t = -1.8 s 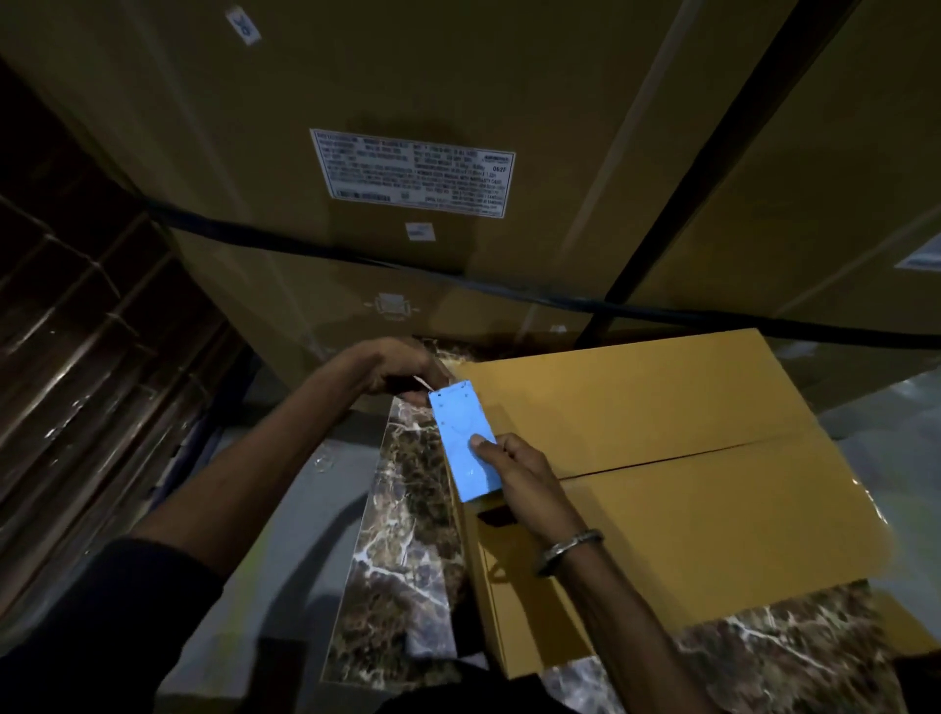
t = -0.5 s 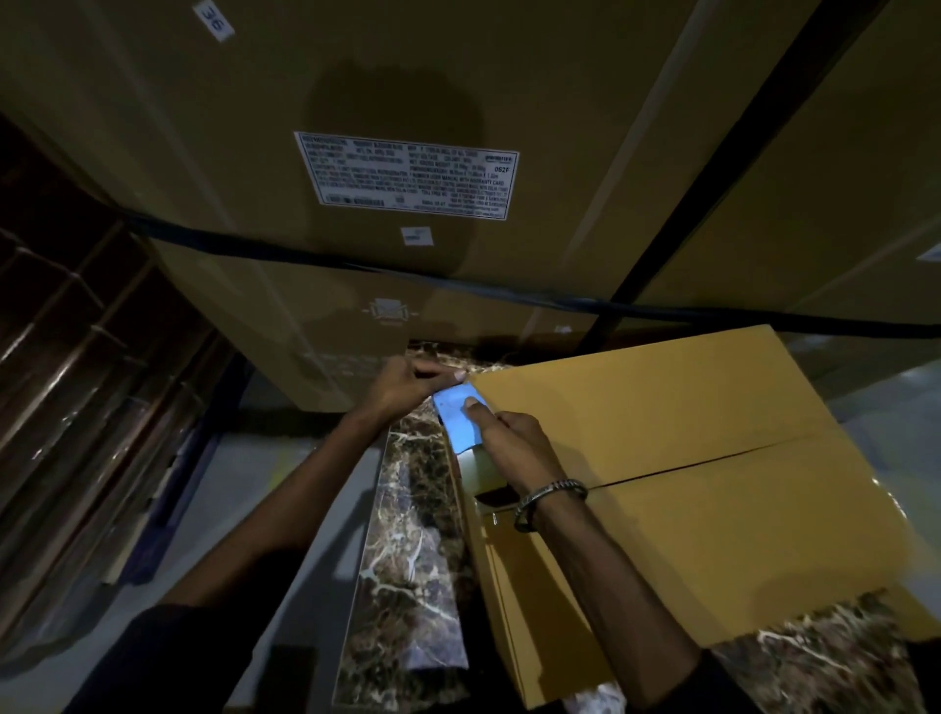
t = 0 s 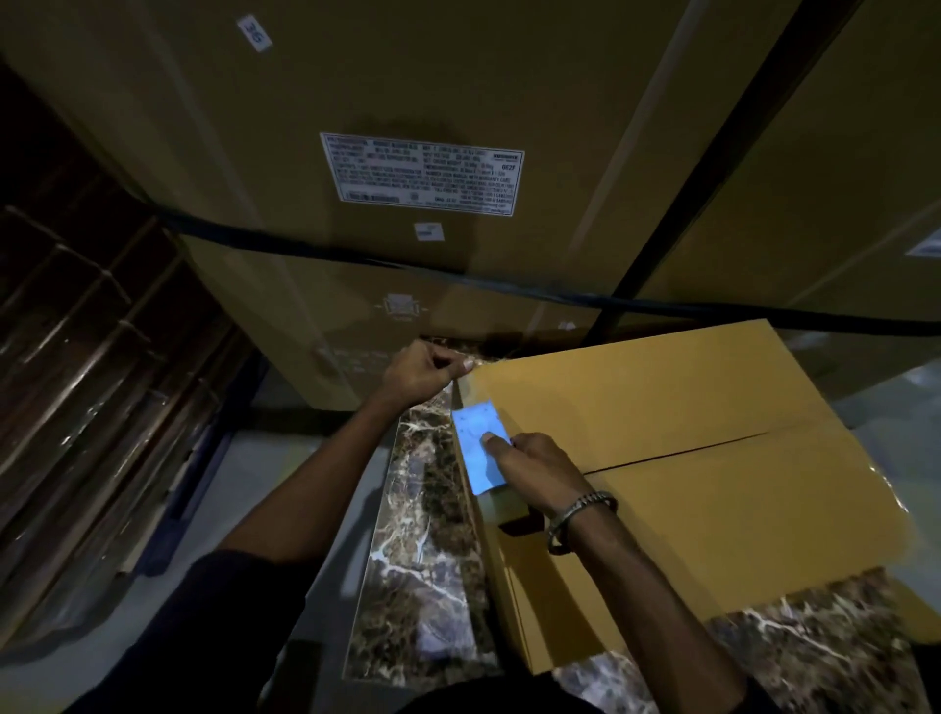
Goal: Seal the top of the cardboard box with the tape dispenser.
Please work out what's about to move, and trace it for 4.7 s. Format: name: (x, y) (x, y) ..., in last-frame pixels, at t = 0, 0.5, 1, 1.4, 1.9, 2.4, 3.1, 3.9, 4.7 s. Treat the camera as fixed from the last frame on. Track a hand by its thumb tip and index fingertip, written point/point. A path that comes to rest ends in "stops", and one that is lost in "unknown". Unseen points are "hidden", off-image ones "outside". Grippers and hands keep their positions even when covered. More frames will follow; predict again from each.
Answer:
blue tape dispenser: (485, 453) (501, 483) (504, 510) (527, 573) (535, 578) (556, 659) (552, 707) outside outside
left hand: (474, 363)/(469, 365) (489, 371)/(475, 382) (490, 399)/(469, 363) (487, 401)/(466, 360) (504, 472)/(484, 426) (505, 472)/(486, 426) (540, 560)/(522, 477) (571, 571)/(558, 507) (577, 568)/(559, 501)
right hand: (486, 428)/(517, 465) (500, 444)/(511, 470) (499, 477)/(509, 519) (522, 536)/(548, 574) (520, 532)/(539, 568) (536, 605)/(559, 664) (552, 653)/(559, 674) outside outside

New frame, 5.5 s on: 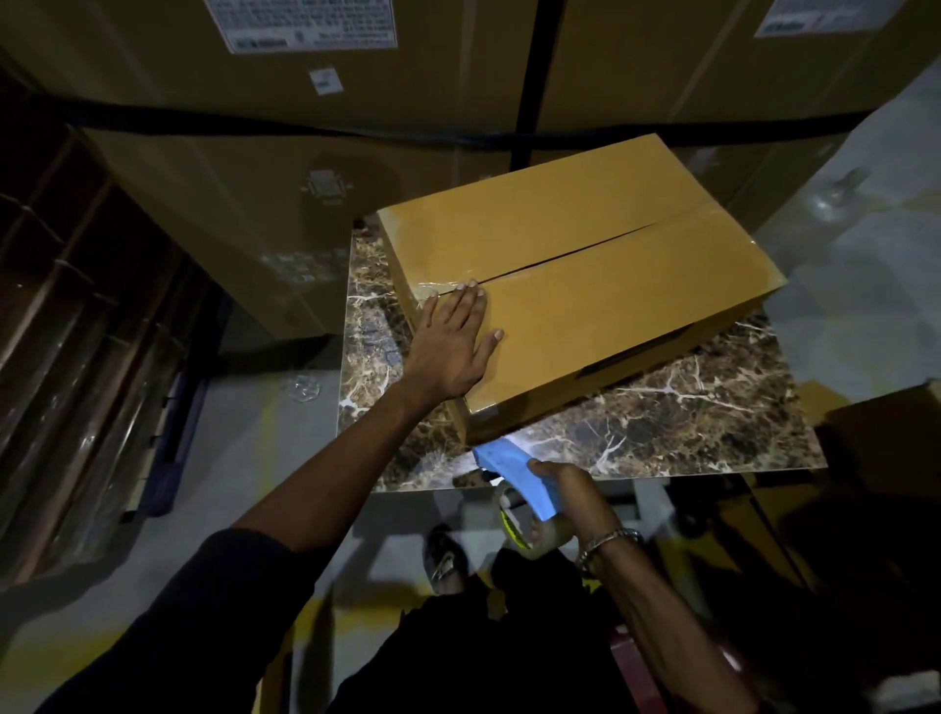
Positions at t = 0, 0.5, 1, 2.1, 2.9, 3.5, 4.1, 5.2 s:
blue tape dispenser: (518, 480) (641, 431) (647, 428) (647, 418) stops
left hand: (495, 331)/(478, 293) (484, 377)/(474, 334) (491, 403)/(468, 344) (489, 365)/(434, 343) (460, 332)/(419, 318) (434, 278)/(389, 281) (435, 273)/(384, 263) (420, 195)/(404, 214)
right hand: (521, 463)/(526, 482) (638, 425)/(643, 451) (629, 453)/(647, 455) (499, 398)/(490, 344) (487, 419)/(498, 342) (493, 333)/(502, 286) (460, 283)/(464, 251) (463, 288)/(467, 256)

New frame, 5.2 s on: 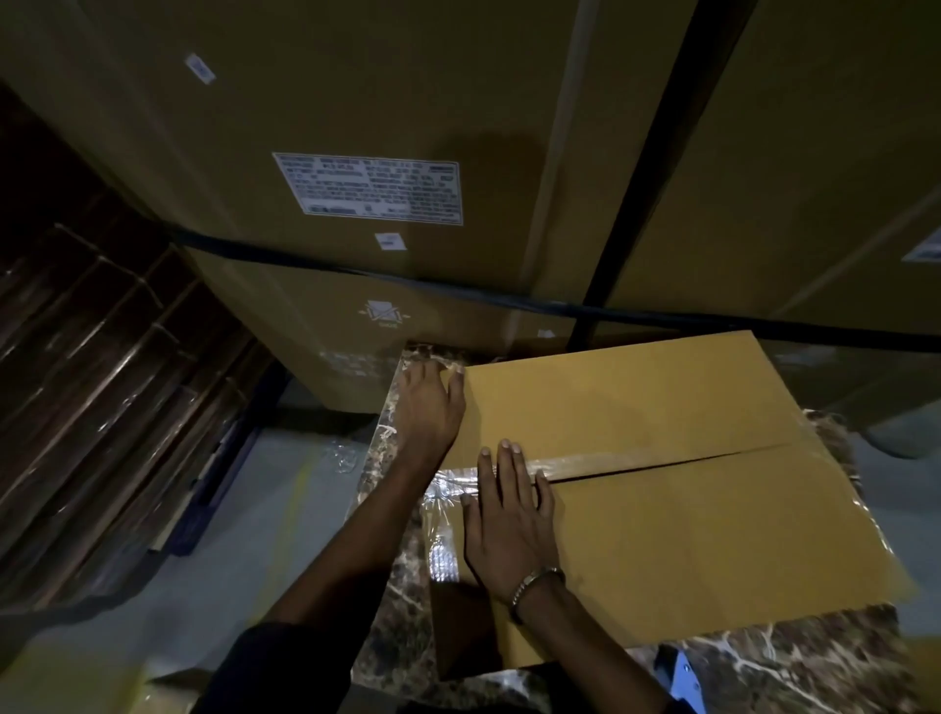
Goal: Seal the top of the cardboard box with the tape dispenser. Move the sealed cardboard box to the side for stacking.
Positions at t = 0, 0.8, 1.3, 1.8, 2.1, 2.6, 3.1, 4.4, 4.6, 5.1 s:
smooth yellow-brown cardboard box: (640, 471) (626, 474) (616, 469) (412, 472) (206, 572) outside outside outside outside hidden
left hand: (456, 369)/(438, 378) (447, 472)/(403, 460) (450, 486)/(415, 461) (221, 546)/(189, 543) outside outside outside outside outside outside
right hand: (473, 497)/(489, 452) (595, 462)/(605, 436) (764, 427)/(829, 438) (526, 405)/(583, 391) (317, 446)/(377, 405) outside outside outside outside outside

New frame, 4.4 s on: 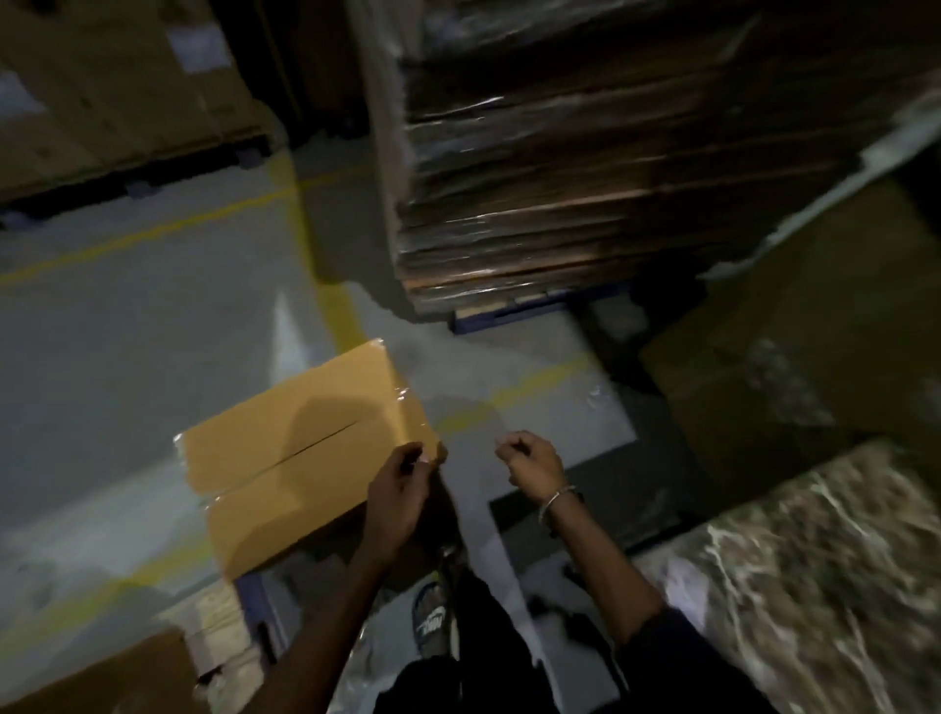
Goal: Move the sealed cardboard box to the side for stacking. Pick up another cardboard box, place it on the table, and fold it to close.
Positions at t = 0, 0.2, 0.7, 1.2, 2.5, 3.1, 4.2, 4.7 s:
left hand: (430, 459)/(432, 449) (544, 508)/(549, 495) outside outside unknown
right hand: (502, 458)/(501, 456) (618, 532)/(615, 529) outside outside unknown

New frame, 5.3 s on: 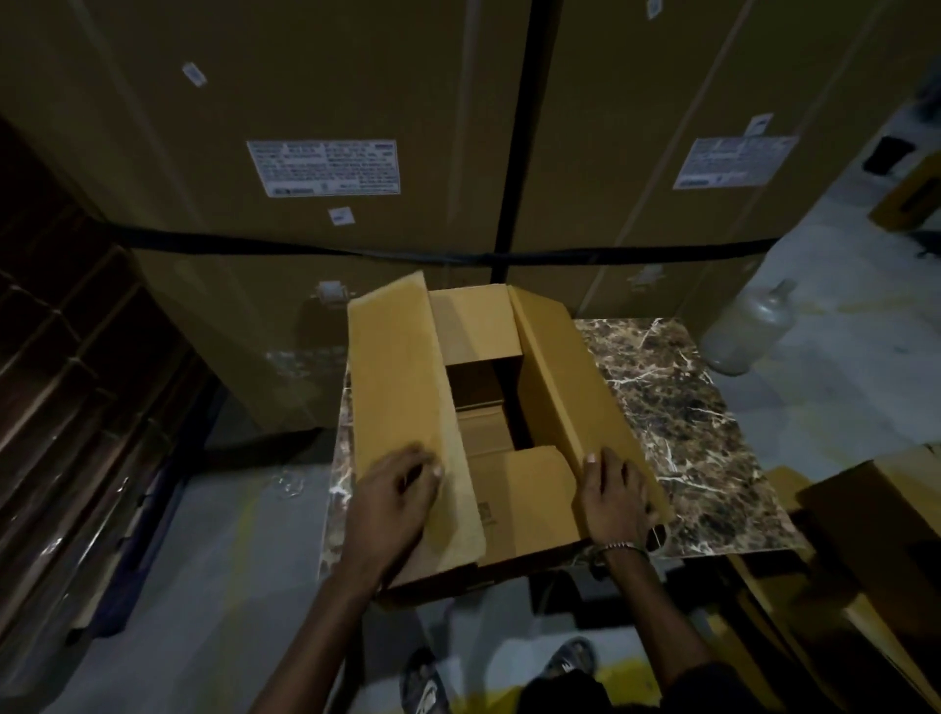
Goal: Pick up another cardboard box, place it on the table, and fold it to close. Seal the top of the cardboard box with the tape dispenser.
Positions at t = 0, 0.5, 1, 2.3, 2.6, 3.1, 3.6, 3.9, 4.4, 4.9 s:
blue tape dispenser: (656, 533) (656, 533) (656, 533) (624, 500) (618, 436) (582, 422) (565, 404) (515, 416) (496, 399) (438, 369)
cardboard box with worn flaps: (478, 427) (487, 420) (457, 419) (452, 424) (455, 420) (467, 439) (480, 455) stops
left hand: (431, 462)/(429, 451) (438, 496)/(439, 477) (434, 499)/(441, 478) (501, 516)/(493, 472) (474, 480)/(435, 426) (476, 493)/(415, 447) (514, 503)/(447, 466) (459, 366)/(486, 382) (450, 389)/(459, 386) (370, 310)/(372, 313)
right hand: (593, 455)/(608, 452) (630, 428)/(660, 452) (489, 489)/(495, 478) (614, 525)/(628, 535) (619, 456)/(629, 454) (582, 455)/(589, 435) (585, 427)/(581, 407) (548, 425)/(535, 400) (525, 403)/(515, 382) (453, 360)/(448, 368)

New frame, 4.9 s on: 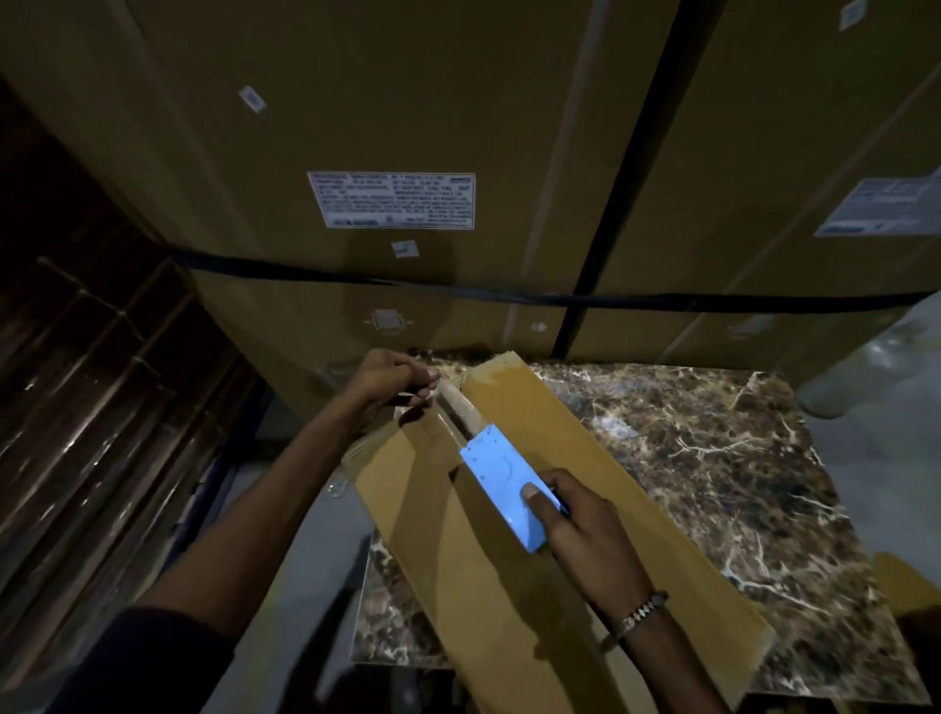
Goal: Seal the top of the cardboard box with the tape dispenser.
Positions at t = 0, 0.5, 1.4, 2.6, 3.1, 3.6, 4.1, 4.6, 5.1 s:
blue tape dispenser: (509, 484) (486, 449) (480, 446) (542, 515) (572, 558) (630, 628) (653, 668) outside outside
left hand: (430, 378)/(432, 381) (428, 385)/(431, 383) (438, 391)/(437, 381) (491, 469)/(494, 428) (524, 500)/(521, 453) (522, 496)/(520, 452) (588, 555)/(588, 506) (598, 562)/(598, 511) (685, 640)/(673, 577)
right hand: (530, 484)/(522, 490) (506, 445)/(505, 453) (499, 442)/(514, 447) (560, 504)/(567, 518) (589, 545)/(590, 555) (650, 611)/(651, 634) (673, 652)/(673, 663) outside outside

